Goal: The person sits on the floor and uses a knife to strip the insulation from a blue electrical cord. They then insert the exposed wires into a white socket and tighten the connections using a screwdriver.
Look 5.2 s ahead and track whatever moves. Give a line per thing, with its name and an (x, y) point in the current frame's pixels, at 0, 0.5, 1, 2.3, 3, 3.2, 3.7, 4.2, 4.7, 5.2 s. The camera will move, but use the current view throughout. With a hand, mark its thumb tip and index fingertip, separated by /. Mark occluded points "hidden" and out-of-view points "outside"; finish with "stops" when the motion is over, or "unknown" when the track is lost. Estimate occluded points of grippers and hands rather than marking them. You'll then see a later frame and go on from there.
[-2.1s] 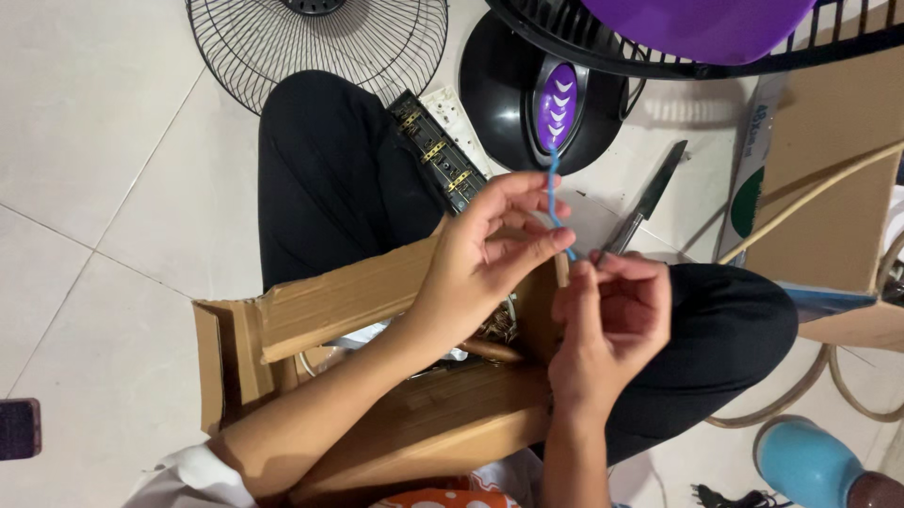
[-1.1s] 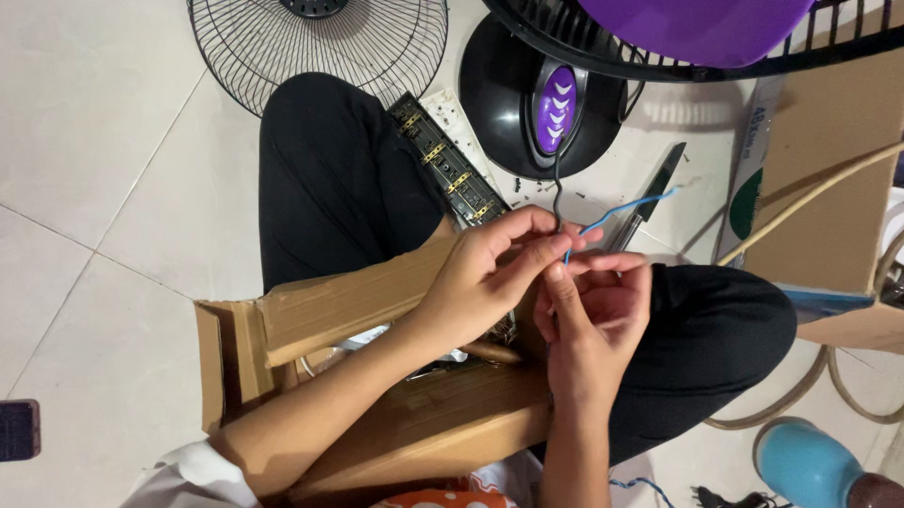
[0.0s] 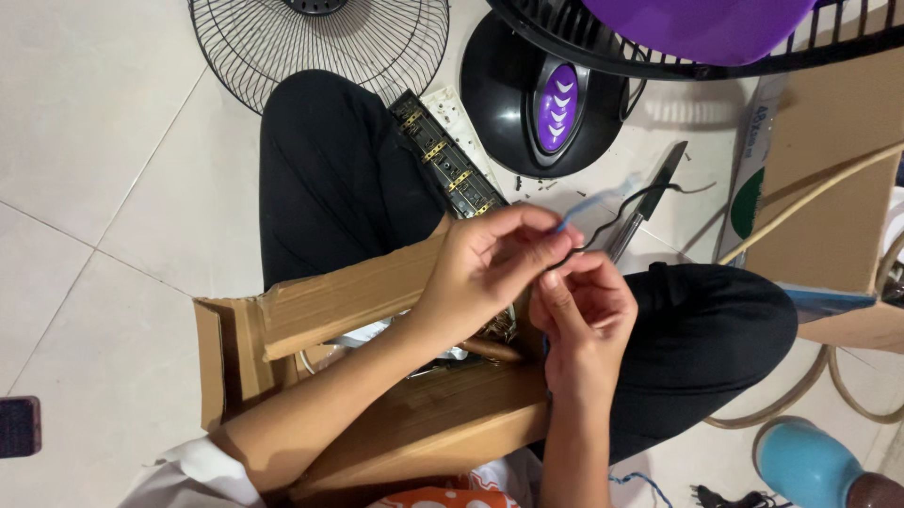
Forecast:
blue and black twisted electrical cord: (554, 265) (565, 274) (553, 270) (555, 272) (574, 286) (580, 281) (584, 274) (535, 283) (531, 297) (536, 291)
left hand: (562, 253)/(572, 244) (541, 207)/(542, 211) (549, 242)/(569, 212) (563, 252)/(557, 189) (515, 184)/(536, 199) (530, 197)/(543, 200) (553, 222)/(558, 223) (540, 207)/(545, 211) (553, 218)/(551, 228) (538, 210)/(543, 222)
right hand: (548, 271)/(562, 269) (579, 283)/(582, 274) (547, 285)/(566, 286) (565, 267)/(549, 277) (624, 281)/(602, 278) (621, 269)/(597, 269) (624, 277)/(609, 266) (544, 298)/(564, 288) (522, 313)/(556, 269) (533, 301)/(558, 314)

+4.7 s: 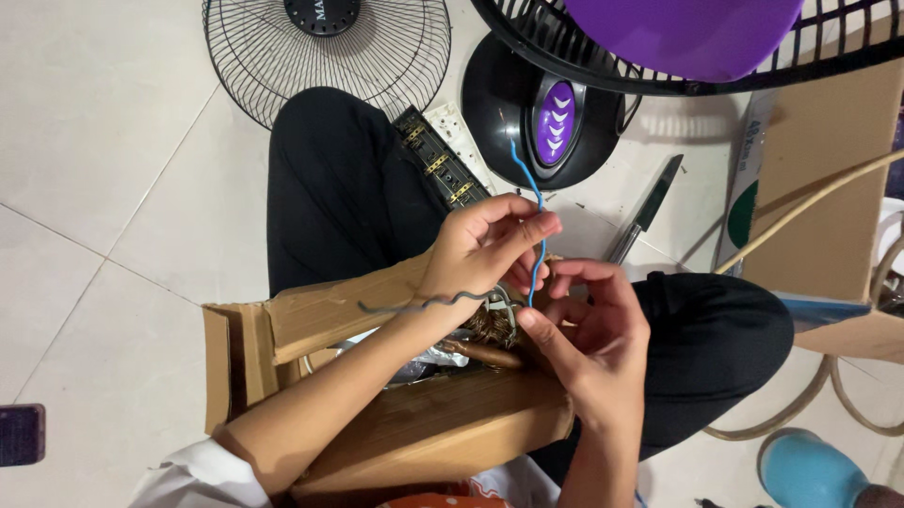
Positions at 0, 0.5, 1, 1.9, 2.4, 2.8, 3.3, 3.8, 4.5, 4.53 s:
blue and black twisted electrical cord: (531, 301) (536, 294) (571, 272) (587, 269) (582, 270) (568, 290) (530, 310) (545, 321) (572, 298) (571, 298)
left hand: (551, 224)/(549, 234) (536, 216)/(541, 228) (552, 246)/(562, 200) (565, 260)/(559, 253) (541, 225)/(560, 229) (514, 218)/(529, 223) (487, 204)/(501, 210) (501, 180)/(517, 182) (585, 271)/(602, 259) (583, 272)/(600, 260)
right hand: (522, 316)/(555, 273) (534, 305)/(558, 317) (568, 278)/(570, 301) (610, 274)/(586, 285) (598, 276)/(575, 274) (581, 293)/(563, 294) (538, 322)/(523, 323) (555, 330)/(537, 316) (566, 314)/(570, 291) (566, 313)/(569, 294)

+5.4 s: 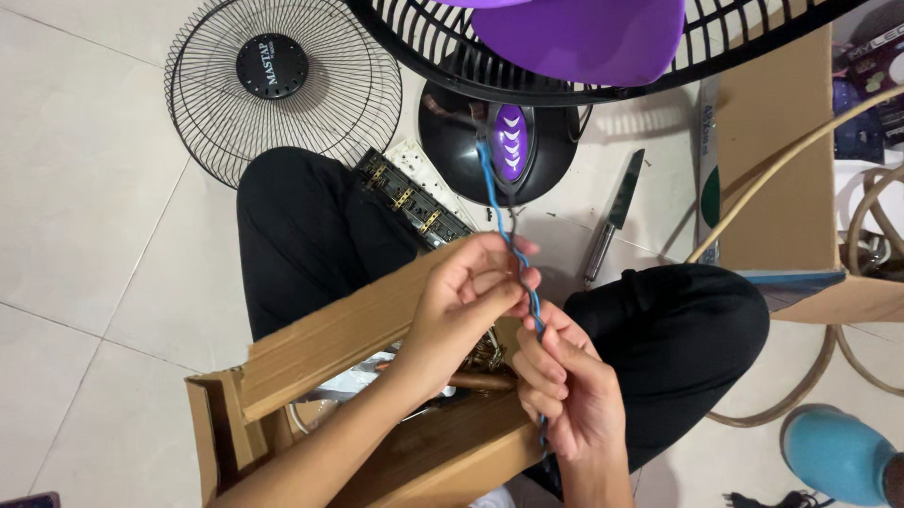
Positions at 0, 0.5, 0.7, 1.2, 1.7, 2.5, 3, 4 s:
blue and black twisted electrical cord: (535, 310) (578, 306) (573, 318) (537, 346) (549, 350) (582, 337) (655, 315) (539, 332)
left hand: (521, 280)/(525, 249) (501, 264)/(522, 284) (484, 253)/(506, 278) (427, 224)/(459, 263) (381, 212)/(428, 250) (427, 169)/(455, 189) (663, 344)/(664, 295) (540, 266)/(530, 271)
right hand: (554, 329)/(535, 322) (591, 312)/(582, 305) (591, 318)/(581, 314) (548, 349)/(537, 342) (559, 351)/(547, 352) (592, 344)/(579, 342) (635, 339)/(635, 310) (552, 367)/(550, 351)

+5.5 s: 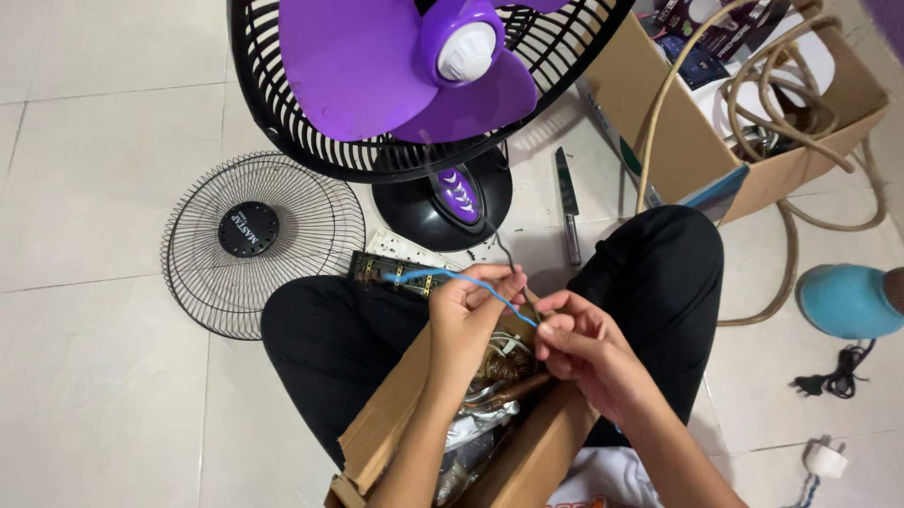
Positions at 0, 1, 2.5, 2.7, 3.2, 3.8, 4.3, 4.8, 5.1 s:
blue and black twisted electrical cord: (535, 323) (567, 323) (594, 314) (568, 316) (560, 313) (570, 317) (595, 313) (553, 342) (550, 318)
left hand: (518, 278)/(520, 269) (497, 266)/(510, 268) (507, 268)/(517, 271) (531, 283)/(549, 282) (526, 280)/(544, 291) (541, 295)/(553, 271) (525, 284)/(544, 275) (514, 280)/(523, 272) (517, 286)/(525, 253)
right hand: (551, 325)/(551, 314) (585, 304)/(568, 300) (599, 309)/(580, 316) (580, 318)/(568, 296) (578, 314)/(564, 306) (566, 324)/(585, 292) (596, 299)/(590, 305) (561, 338)/(554, 323) (556, 324)/(549, 316)

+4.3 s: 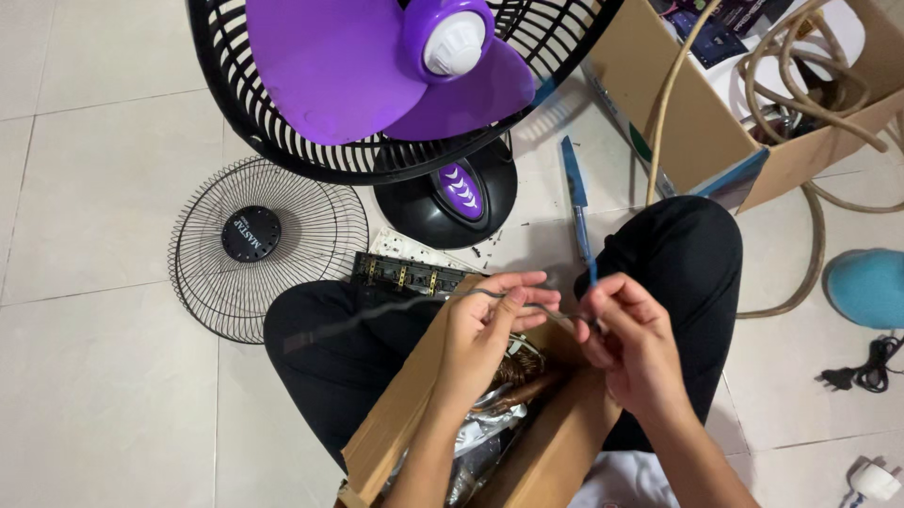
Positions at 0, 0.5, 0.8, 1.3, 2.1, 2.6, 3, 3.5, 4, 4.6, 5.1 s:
blue and black twisted electrical cord: (592, 313) (549, 344) (546, 319) (570, 337) (516, 301) (516, 350) (517, 328) (493, 305) (505, 332) (497, 314) (493, 290)
purple fan blades: (452, 41) (452, 41) (452, 41) (452, 41) (452, 41) (452, 41) (452, 41) (452, 41) (452, 41) (436, 63) (404, 47)
left hand: (517, 286)/(538, 275) (506, 281)/(517, 272) (509, 288)/(517, 253) (471, 269)/(491, 260) (482, 301)/(497, 278) (461, 283)/(482, 278) (507, 324)/(497, 265) (510, 295)/(518, 284) (505, 299)/(503, 296) (485, 279)/(469, 314) (464, 274)/(437, 289)
right hand: (594, 298)/(588, 305) (558, 340)/(551, 324) (553, 325)/(546, 317) (582, 310)/(575, 306) (510, 314)/(507, 305) (532, 350)/(533, 312) (528, 337)/(548, 296) (505, 324)/(519, 313) (530, 242)/(529, 214) (519, 257)/(506, 270) (514, 298)/(506, 284)

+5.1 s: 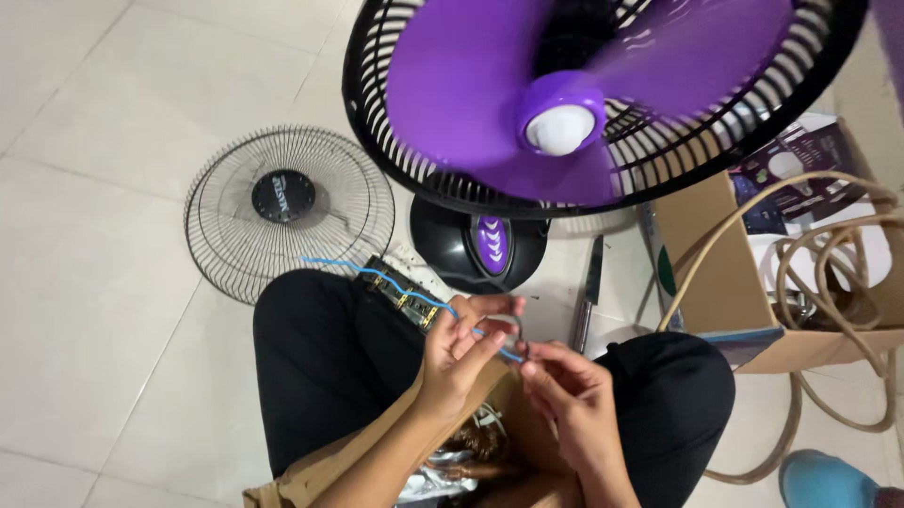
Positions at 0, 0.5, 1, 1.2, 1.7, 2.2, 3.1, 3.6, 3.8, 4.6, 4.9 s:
blue and black twisted electrical cord: (516, 356) (491, 364) (530, 363) (531, 366) (506, 385) (507, 366) (505, 364) (473, 384) (486, 369) (508, 363) (531, 390)
left hand: (500, 331)/(470, 333) (486, 336)/(482, 319) (502, 357)/(522, 333) (490, 338)/(520, 323) (503, 337)/(501, 340) (497, 345)/(520, 341) (481, 343)/(500, 328) (479, 325)/(493, 313) (493, 342)/(506, 307) (506, 340)/(509, 341) (487, 318)/(498, 339)
right hand: (527, 370)/(523, 353) (492, 395)/(477, 382) (525, 368)/(551, 357) (532, 373)/(535, 370) (516, 391)/(518, 386) (520, 369)/(529, 370) (489, 366)/(504, 359) (482, 390)/(485, 392) (487, 377)/(496, 378) (517, 382)/(516, 381) (543, 378)/(539, 376)

